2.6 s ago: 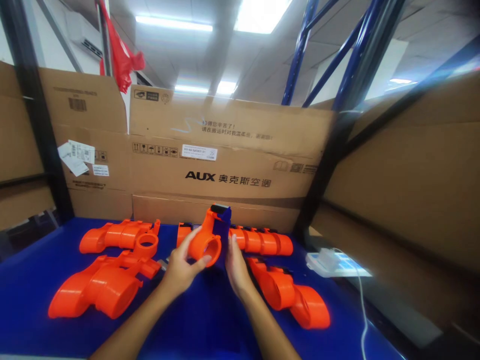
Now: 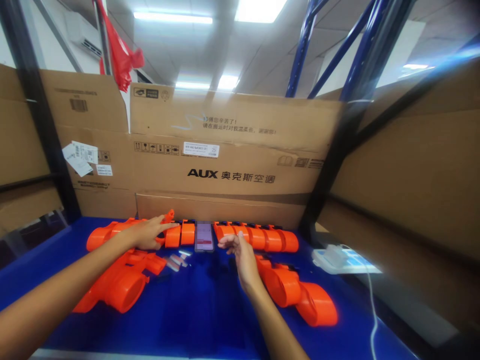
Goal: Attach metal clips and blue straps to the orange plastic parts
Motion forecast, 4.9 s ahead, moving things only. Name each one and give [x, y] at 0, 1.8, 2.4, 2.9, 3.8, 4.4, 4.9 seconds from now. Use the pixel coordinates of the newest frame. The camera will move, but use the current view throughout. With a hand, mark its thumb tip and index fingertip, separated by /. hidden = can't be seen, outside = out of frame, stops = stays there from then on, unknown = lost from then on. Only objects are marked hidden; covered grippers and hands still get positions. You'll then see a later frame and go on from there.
orange plastic tape dispenser body: [160, 233] [180, 239] [184, 243] [184, 243] [189, 250] [197, 266] [199, 271]
left hand: [157, 244]/[176, 223] [177, 218]/[179, 223] [183, 221]/[183, 222] [183, 221]/[184, 221] [188, 227]/[189, 226] [200, 234]/[201, 237] [203, 236]/[203, 233]
right hand: [242, 231]/[222, 241] [198, 268]/[191, 252] [199, 266]/[194, 256] [202, 275]/[200, 263] [198, 268]/[197, 264] [225, 233]/[227, 224] [225, 233]/[227, 227]

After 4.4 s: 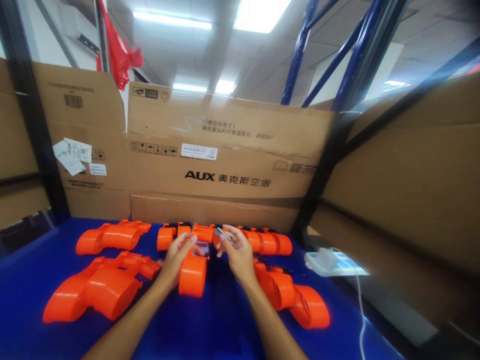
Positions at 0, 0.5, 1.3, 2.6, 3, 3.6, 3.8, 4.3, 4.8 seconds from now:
orange plastic tape dispenser body: [193, 269] [195, 274] [194, 277] [192, 273] [188, 268] [183, 262] [185, 264] [187, 267] [201, 282]
thin silver metal blade: [223, 233] [223, 233] [221, 236] [201, 229] [196, 225] [188, 220] [190, 220] [193, 223] [206, 232]
black plastic clip: hidden hidden hidden hidden hidden hidden hidden [227, 257] [214, 239]
right hand: [222, 235]/[224, 227] [222, 235]/[223, 230] [220, 238]/[220, 233] [213, 245]/[207, 232] [203, 277]/[205, 266] [235, 253]/[235, 255] [228, 263]/[234, 263] [222, 257]/[227, 260] [218, 245]/[217, 232]

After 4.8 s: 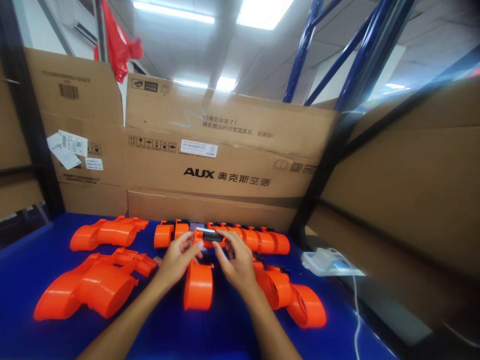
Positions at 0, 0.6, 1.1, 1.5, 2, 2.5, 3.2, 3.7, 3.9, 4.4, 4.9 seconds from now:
orange plastic tape dispenser body: [199, 280] [196, 286] [181, 264] [185, 268] [190, 276] [195, 280] [196, 280] [198, 292] [203, 296] [201, 299] [182, 282]
thin silver metal blade: [205, 230] [203, 234] [186, 218] [188, 221] [196, 228] [199, 231] [197, 231] hidden hidden hidden hidden
black plastic clip: [212, 237] [206, 241] [186, 223] [188, 226] [196, 233] [199, 236] [197, 236] [207, 240] [208, 243] hidden hidden
small blue plastic roller: hidden hidden hidden hidden [221, 241] [212, 241] [205, 246] hidden hidden hidden hidden
left hand: [203, 241]/[204, 236] [206, 248]/[205, 239] [187, 229]/[183, 232] [189, 231]/[187, 233] [198, 237]/[195, 236] [204, 243]/[199, 237] [203, 243]/[199, 237] [209, 247]/[208, 232] [213, 259]/[213, 236] [208, 246]/[212, 237] [187, 225]/[197, 223]
right hand: [217, 244]/[216, 230] [214, 249]/[209, 234] [212, 261]/[214, 262] [208, 266]/[211, 267] [217, 239]/[222, 237] [213, 243]/[214, 237] [212, 249]/[208, 245] [223, 235]/[215, 225] [221, 237]/[213, 230] [210, 240]/[212, 241] [223, 275]/[225, 271]

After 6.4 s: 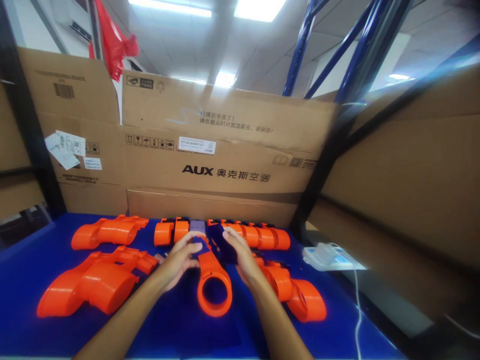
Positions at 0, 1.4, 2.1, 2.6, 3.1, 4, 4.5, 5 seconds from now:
orange plastic tape dispenser body: [214, 284] [212, 260] [190, 240] [209, 246] [171, 223] [144, 233] stops
orange plastic tape dispenser body: [125, 231] [125, 231] [125, 231] [125, 231] [125, 231] [124, 230] [124, 230] [136, 197]
black plastic clip: hidden hidden hidden [215, 213] [183, 190] [160, 210] [147, 221] [147, 221]
blue plastic side plate: [219, 243] [216, 243] [210, 248] [224, 228] [189, 204] hidden hidden hidden
left hand: [202, 244]/[205, 235] [199, 242]/[198, 223] [200, 240]/[194, 227] [211, 256]/[205, 227] [172, 218]/[169, 205] [149, 215]/[147, 217] [120, 238]/[136, 220] [143, 212]/[150, 187]
right hand: [224, 231]/[217, 231] [209, 254]/[211, 233] [206, 257]/[210, 230] [228, 237]/[217, 225] [238, 230]/[220, 224] [242, 231]/[222, 232] [241, 230]/[224, 228] [227, 232]/[217, 231]

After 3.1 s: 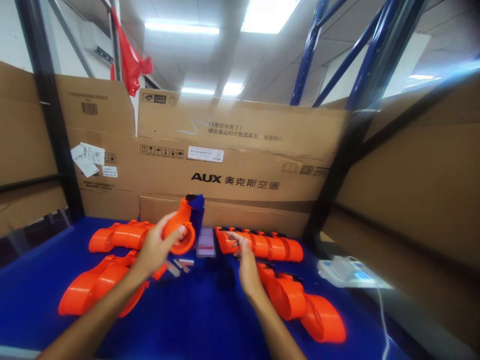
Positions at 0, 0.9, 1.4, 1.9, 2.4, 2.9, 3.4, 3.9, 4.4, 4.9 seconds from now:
orange plastic tape dispenser body: [180, 230] [154, 239] stops
orange plastic tape dispenser body: [137, 235] [136, 235] [135, 235] [149, 204] [216, 278] [205, 276] [194, 263] [185, 251] stops
black plastic clip: [191, 198] [169, 216] [157, 227] stops
left hand: [181, 225]/[178, 212] [159, 222]/[157, 223] [131, 243]/[146, 226] [154, 219]/[161, 194] [204, 296]/[229, 269] [207, 248]/[213, 244] unknown
right hand: [246, 239]/[228, 233] [250, 240]/[230, 241] [250, 239]/[232, 236] [235, 240]/[225, 239] [224, 243]/[225, 238] [219, 243]/[220, 237] [198, 274]/[189, 266] [198, 274]/[195, 269] [200, 273]/[200, 273] [201, 275]/[203, 271]

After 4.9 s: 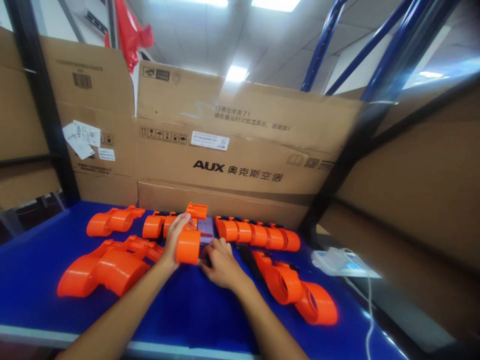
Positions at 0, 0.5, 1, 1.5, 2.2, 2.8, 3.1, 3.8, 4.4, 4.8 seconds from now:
orange plastic tape dispenser body: [188, 241] [188, 241] [202, 255] [207, 264] [206, 267] [208, 266] [192, 249] [207, 264] [213, 276] [206, 274]
thin silver metal blade: hidden [204, 258] [230, 223] [234, 222] [221, 223] [215, 223] [197, 208] [209, 217] [215, 226] [211, 223]
black plastic clip: hidden hidden hidden hidden hidden hidden hidden [229, 235] [220, 231] [211, 229]
left hand: [190, 215]/[191, 222] [189, 214]/[191, 222] [202, 226]/[204, 226] [208, 230]/[210, 227] [209, 232]/[209, 245] [212, 233]/[213, 234] [191, 218]/[193, 230] [205, 228]/[204, 228] [217, 242]/[216, 234] [211, 237]/[210, 232]
right hand: [201, 261]/[203, 257] [204, 258]/[205, 255] [232, 226]/[231, 226] [235, 226]/[233, 225] [229, 235]/[224, 220] [227, 244]/[223, 219] [234, 238]/[232, 238] [231, 241]/[229, 231] [228, 239]/[221, 229] [231, 238]/[223, 225]

